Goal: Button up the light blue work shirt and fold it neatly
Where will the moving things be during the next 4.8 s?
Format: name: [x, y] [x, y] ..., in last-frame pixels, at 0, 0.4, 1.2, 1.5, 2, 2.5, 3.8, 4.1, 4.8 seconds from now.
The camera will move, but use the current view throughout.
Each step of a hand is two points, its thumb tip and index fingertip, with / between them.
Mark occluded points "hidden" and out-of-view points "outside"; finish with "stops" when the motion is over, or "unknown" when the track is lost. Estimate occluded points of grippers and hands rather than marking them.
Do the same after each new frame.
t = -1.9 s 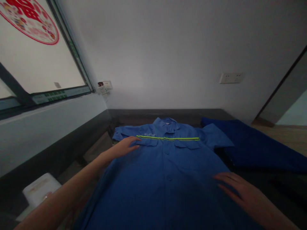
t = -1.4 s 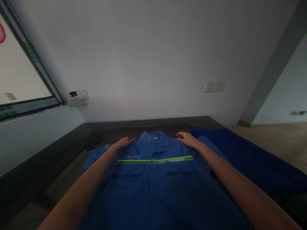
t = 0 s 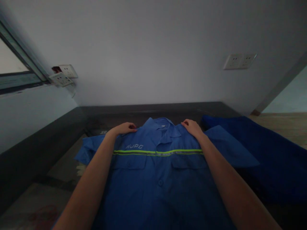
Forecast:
light blue work shirt: [160, 178] [160, 176] [156, 176] [156, 176] [155, 179] [154, 181] [156, 181] [154, 182] [157, 199]
left hand: [137, 130]/[137, 130] [133, 122]/[133, 122] [113, 132]/[112, 132] [105, 126]/[107, 126] [91, 145]/[82, 155] [73, 153]/[72, 147] [89, 148]/[78, 157] [93, 146]/[89, 148] [91, 138]/[88, 144]
right hand: [182, 123]/[183, 125] [172, 117]/[171, 118] [118, 139]/[122, 134] [114, 141]/[123, 132] [113, 141]/[119, 133] [104, 150]/[115, 136] [107, 145]/[114, 137] [108, 144]/[113, 138] [233, 129]/[238, 131]

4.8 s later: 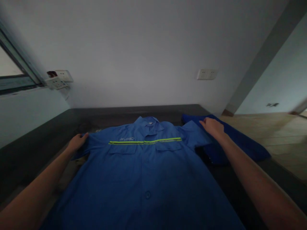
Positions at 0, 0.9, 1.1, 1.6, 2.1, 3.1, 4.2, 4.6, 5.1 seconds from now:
light blue work shirt: [146, 175] [146, 175] [146, 175] [146, 177] [146, 172] [145, 169] [147, 169] stops
left hand: [89, 134]/[86, 139] [81, 140]/[77, 142] [81, 140]/[75, 144] [83, 141]/[77, 144] [81, 140]/[77, 140] [177, 125]/[176, 124] [160, 122]/[162, 121] [139, 126]/[138, 121] [139, 130]/[138, 124]
right hand: [198, 122]/[203, 124] [204, 135]/[207, 135] [205, 134]/[205, 138] [195, 125]/[194, 128] unknown

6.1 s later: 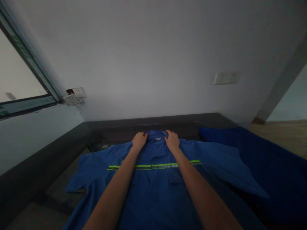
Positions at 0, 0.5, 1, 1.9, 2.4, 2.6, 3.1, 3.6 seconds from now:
light blue work shirt: [154, 192] [155, 198] stops
left hand: [147, 134]/[145, 138] [141, 138]/[142, 135] [143, 136]/[144, 134] [143, 135]/[143, 136] [143, 137]/[143, 136] [142, 136]/[143, 136] [141, 137]/[143, 134] [144, 136]/[143, 135]
right hand: [166, 137]/[166, 132] [170, 134]/[167, 130] [167, 134]/[167, 132] [171, 136]/[168, 134] [173, 142]/[173, 138] [175, 142]/[172, 136] [174, 136]/[172, 132] [167, 136]/[167, 131]

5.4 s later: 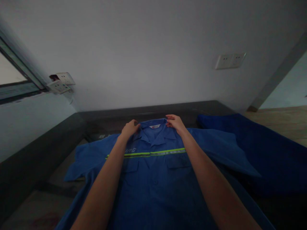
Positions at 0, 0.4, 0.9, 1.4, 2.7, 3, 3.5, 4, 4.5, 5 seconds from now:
right hand: [168, 121]/[166, 117] [169, 122]/[165, 119] [164, 126]/[162, 122] [157, 138]/[153, 137] [150, 150]/[153, 140] [150, 150]/[153, 140] [160, 125]/[163, 120] [156, 128]/[164, 121] [156, 128]/[164, 121] [159, 124]/[163, 119]

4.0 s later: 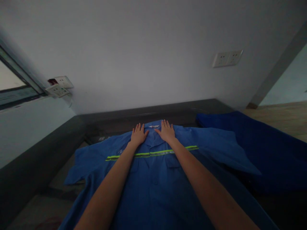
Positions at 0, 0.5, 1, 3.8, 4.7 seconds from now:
light blue work shirt: [155, 181] [155, 181] [155, 181] [157, 187] [156, 189]
left hand: [148, 130]/[143, 125] [148, 131]/[144, 125] [148, 131]/[146, 124] [86, 157]/[81, 159] [117, 156]/[119, 139]
right hand: [156, 128]/[163, 121] [155, 129]/[163, 121] [158, 125]/[162, 119] [97, 170]/[109, 149] [106, 167]/[105, 156]

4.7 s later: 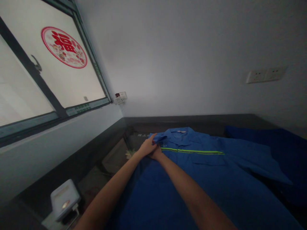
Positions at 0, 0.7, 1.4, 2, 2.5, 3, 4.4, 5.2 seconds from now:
light blue work shirt: [180, 180] [183, 183] [188, 186] [189, 185] [186, 181] [186, 179] [186, 177] [175, 175]
left hand: [155, 145]/[157, 134] [143, 146]/[145, 142] [136, 159]/[138, 150] [134, 177]/[139, 165] [133, 154]/[136, 153] [149, 143]/[147, 143] [149, 153]/[150, 146] [134, 158]/[137, 150]
right hand: [146, 151]/[145, 144] [158, 146]/[158, 144] unknown

